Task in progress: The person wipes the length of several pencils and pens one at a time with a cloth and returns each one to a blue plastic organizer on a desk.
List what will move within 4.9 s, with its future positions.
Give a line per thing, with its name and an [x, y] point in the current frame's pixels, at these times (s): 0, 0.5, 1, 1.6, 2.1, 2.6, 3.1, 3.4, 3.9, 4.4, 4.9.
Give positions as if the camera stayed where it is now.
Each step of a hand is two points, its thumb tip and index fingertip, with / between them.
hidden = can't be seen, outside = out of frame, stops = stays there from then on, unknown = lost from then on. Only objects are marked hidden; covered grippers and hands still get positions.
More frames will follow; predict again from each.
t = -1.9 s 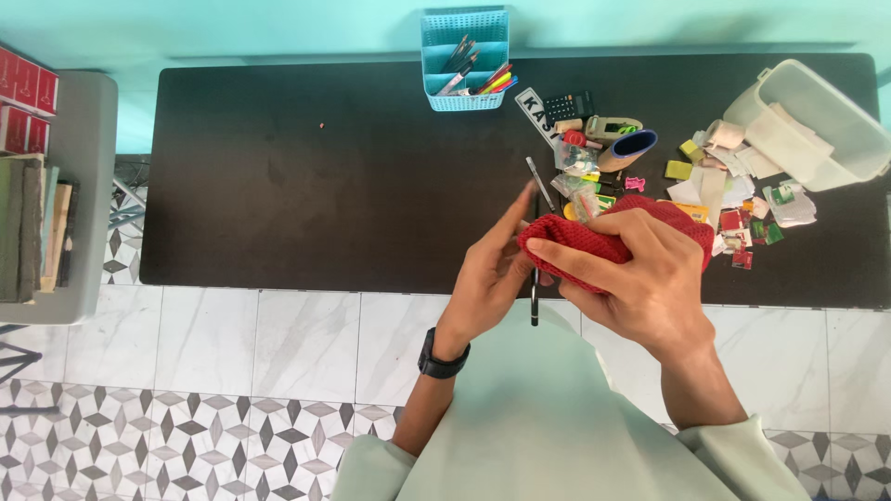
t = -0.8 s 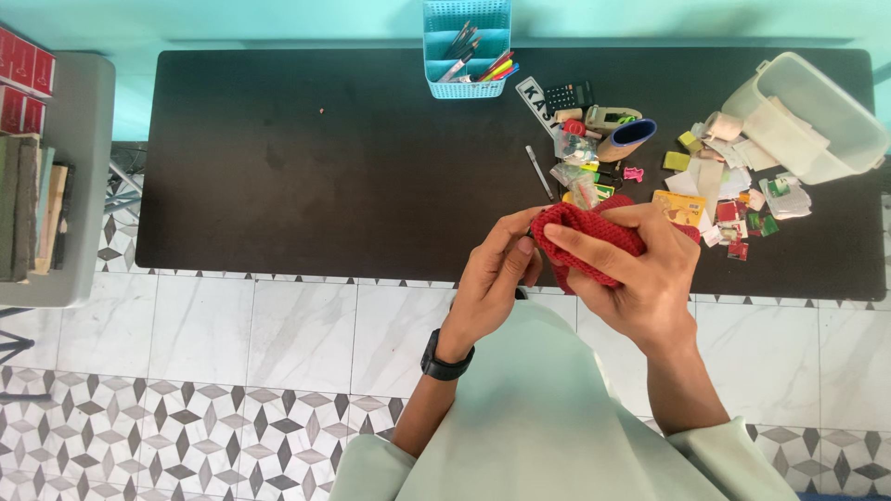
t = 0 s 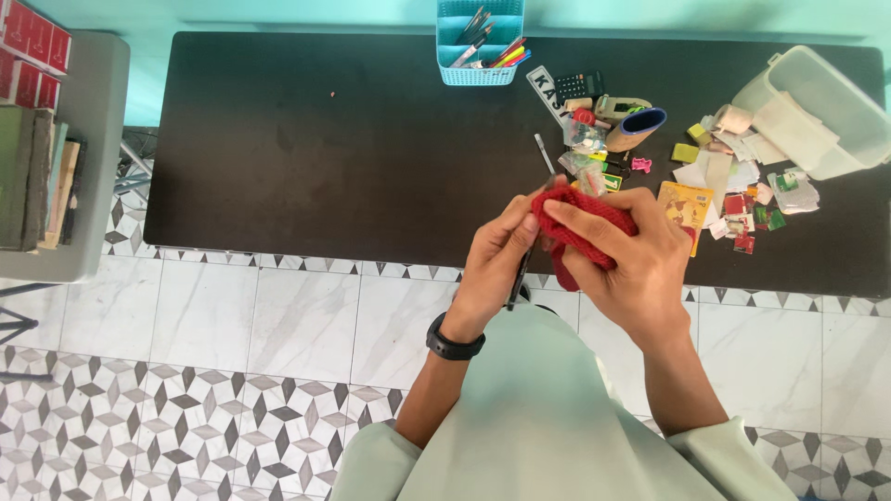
red knitted cloth: [585, 227] [591, 268] [596, 253] [593, 239] [603, 223] [608, 222] [610, 260] [621, 218] [609, 161] [568, 149] [545, 185]
dark pencil: [523, 264] [538, 179] [530, 173] [540, 152] [548, 143] [547, 145] [546, 139] [547, 139] [541, 172] [525, 201] [516, 170]
left hand: [536, 215]/[561, 181] [523, 149]/[554, 113] [513, 134]/[537, 107] [530, 124]/[550, 94] [524, 104]/[554, 100] [514, 105]/[543, 105] [501, 108]/[540, 113] [518, 100]/[550, 114] [529, 120]/[551, 74] [526, 148]/[539, 128] [493, 128]/[539, 117]
right hand: [570, 241]/[560, 203] [554, 284]/[541, 252] [574, 269]/[570, 236] [581, 250]/[573, 215] [591, 238]/[586, 202] [602, 232]/[601, 199] [619, 233]/[606, 197] [600, 237]/[595, 206] [559, 181]/[549, 147] [548, 139]/[548, 102] [526, 191]/[521, 150]

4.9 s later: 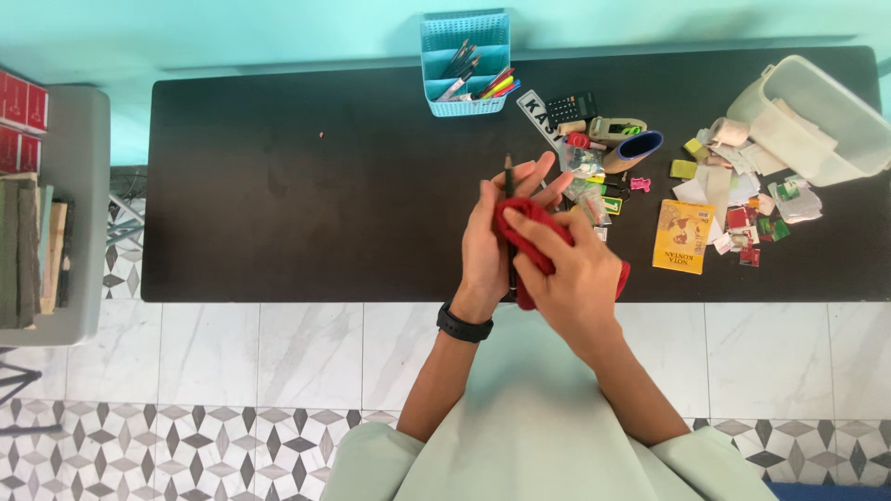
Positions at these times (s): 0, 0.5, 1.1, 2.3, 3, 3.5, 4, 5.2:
red knitted cloth: [540, 244] [535, 278] [530, 212] [510, 234] [501, 212] [478, 183] [493, 195] [585, 287]
dark pencil: [510, 223] [486, 214] [497, 222] [480, 178] [446, 85] [445, 103] [450, 114] hidden
translucent white pen: [534, 180] [534, 180] [534, 180] [534, 180] [534, 180] hidden hidden [544, 202]
left hand: [483, 183]/[529, 169] [471, 178]/[498, 180] [488, 205]/[518, 170] [473, 177]/[489, 164] [449, 90]/[445, 79] [447, 112]/[448, 104] [445, 128]/[440, 109] [547, 234]/[536, 237]
right hand: [521, 249]/[513, 211] [512, 295]/[496, 268] [498, 223]/[494, 193] [498, 232]/[491, 195] [488, 186]/[482, 167] [465, 159]/[459, 139] [488, 163]/[485, 148] [577, 251]/[575, 235]

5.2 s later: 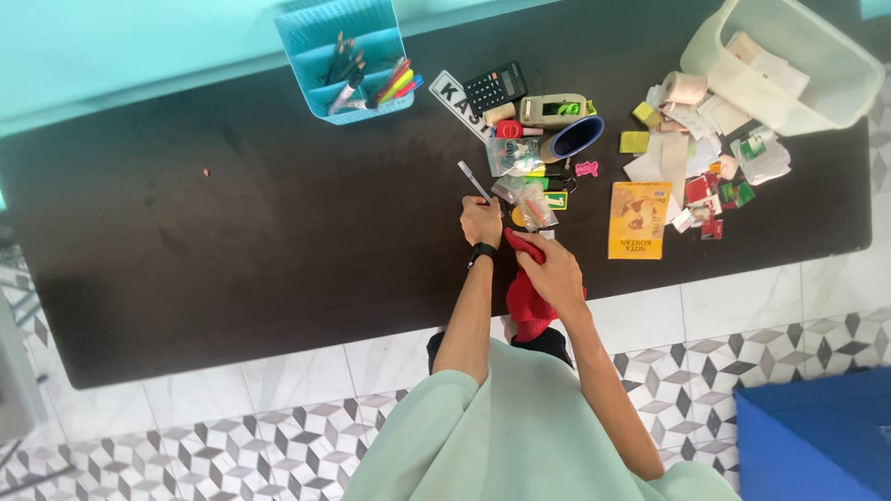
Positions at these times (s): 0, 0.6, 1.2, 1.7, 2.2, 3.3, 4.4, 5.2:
red knitted cloth: [529, 289] [556, 289] [529, 386] [499, 415] [494, 454] [541, 437] [544, 425] [527, 454]
translucent white pen: [476, 184] [484, 217] [430, 426] outside [426, 478] [437, 486] [473, 456] outside
left hand: [494, 197]/[483, 201] [486, 231]/[489, 226] [452, 382]/[454, 332] [455, 430]/[453, 384] [450, 412]/[451, 372] [449, 411]/[454, 357] [462, 381]/[476, 342] [429, 410]/[424, 353]
right hand: [516, 250]/[513, 226] [534, 260]/[526, 233] [499, 400]/[474, 402] [469, 409]/[431, 432] [472, 449]/[439, 452] [495, 442]/[468, 450] [502, 420]/[477, 422] [495, 463]/[465, 474]

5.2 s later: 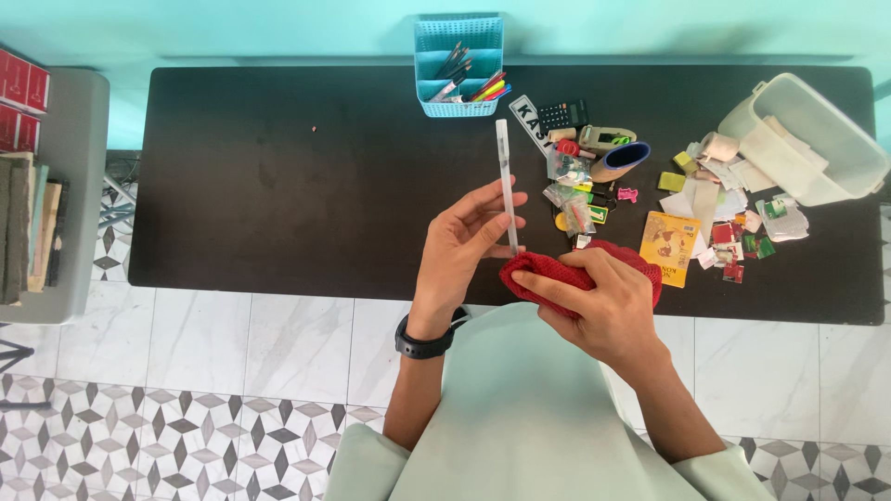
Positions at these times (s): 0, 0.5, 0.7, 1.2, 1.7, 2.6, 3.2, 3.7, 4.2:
red knitted cloth: [574, 276] [574, 246] [573, 233] [572, 217] [593, 196] [567, 261] [570, 243] [571, 201] [545, 226]
translucent white pen: [508, 192] [511, 217] [514, 229] [519, 239] [527, 241] [502, 198] [505, 214] [517, 241] [508, 224]
left hand: [506, 216]/[509, 179] [496, 234]/[516, 206] [509, 255]/[519, 221] [507, 262]/[522, 229] [512, 271]/[529, 235] [502, 216]/[518, 189] [500, 227]/[506, 180] [515, 252]/[523, 203] [503, 229]/[510, 185]
right hand: [539, 303]/[522, 276] [532, 269]/[523, 238] [538, 254]/[523, 222] [554, 235]/[534, 210] [582, 211]/[573, 180] [537, 282]/[522, 259] [538, 268]/[529, 237] [544, 215]/[527, 187] [527, 239]/[515, 200]

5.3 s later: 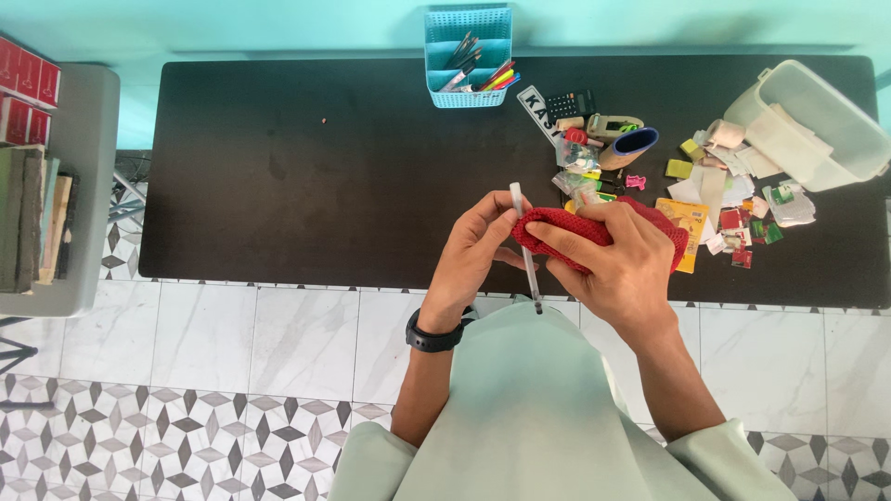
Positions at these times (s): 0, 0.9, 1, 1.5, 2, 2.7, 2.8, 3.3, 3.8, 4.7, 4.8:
red knitted cloth: [588, 234] [567, 221] [567, 225] [562, 238] [546, 272] [577, 229] [579, 231] [588, 244] [587, 246] [575, 244] [574, 244]
translucent white pen: [526, 248] [518, 257] [520, 254] [523, 257] [519, 265] [518, 278] [519, 277] [501, 264] [493, 264] stops
left hand: [510, 210]/[530, 208] [518, 215]/[532, 215] [514, 213]/[524, 215] [514, 220]/[528, 227] [512, 230]/[511, 239] [513, 246]/[533, 228] [513, 242]/[535, 226] [501, 235]/[522, 221] [496, 235]/[509, 220] [503, 237]/[505, 215] [504, 237]/[504, 215]
right hand: [543, 253]/[536, 223] [552, 234]/[544, 197] [555, 234]/[547, 195] [555, 241]/[545, 207] [555, 252]/[542, 227] [548, 240]/[549, 212] [544, 245]/[544, 217] [536, 267]/[525, 244] [536, 258]/[520, 236] [533, 255]/[525, 230] [535, 251]/[528, 225]

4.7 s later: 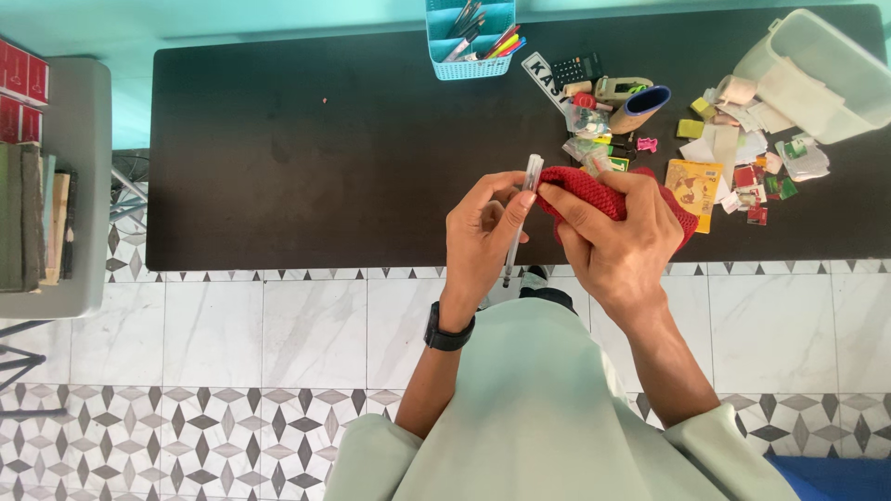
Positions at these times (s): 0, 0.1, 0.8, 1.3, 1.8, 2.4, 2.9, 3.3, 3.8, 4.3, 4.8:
red knitted cloth: [606, 199] [605, 199] [596, 196] [583, 190] [610, 183] [621, 160] [614, 166] [617, 134] [613, 147] [594, 200] [579, 194]
translucent white pen: [521, 221] [522, 221] [540, 223] [545, 195] [553, 197] [565, 187] [553, 174] [562, 174] [552, 123] [538, 140] [545, 187]
left hand: [530, 197]/[530, 177] [532, 197]/[530, 176] [549, 199]/[552, 178] [533, 166]/[547, 150] [555, 165]/[561, 162] [566, 159]/[562, 146] [545, 142]/[555, 134] [556, 142]/[573, 140] [543, 124]/[560, 107] [529, 119]/[541, 101] [530, 159]/[528, 117]
right hand: [561, 215]/[554, 187] [563, 210]/[557, 182] [588, 207]/[573, 172] [573, 201]/[563, 173] [588, 201]/[583, 174] [611, 169]/[603, 143] [605, 175]/[599, 151] [601, 147]/[594, 120] [580, 170]/[574, 133] [575, 214]/[563, 184] [572, 207]/[558, 176]

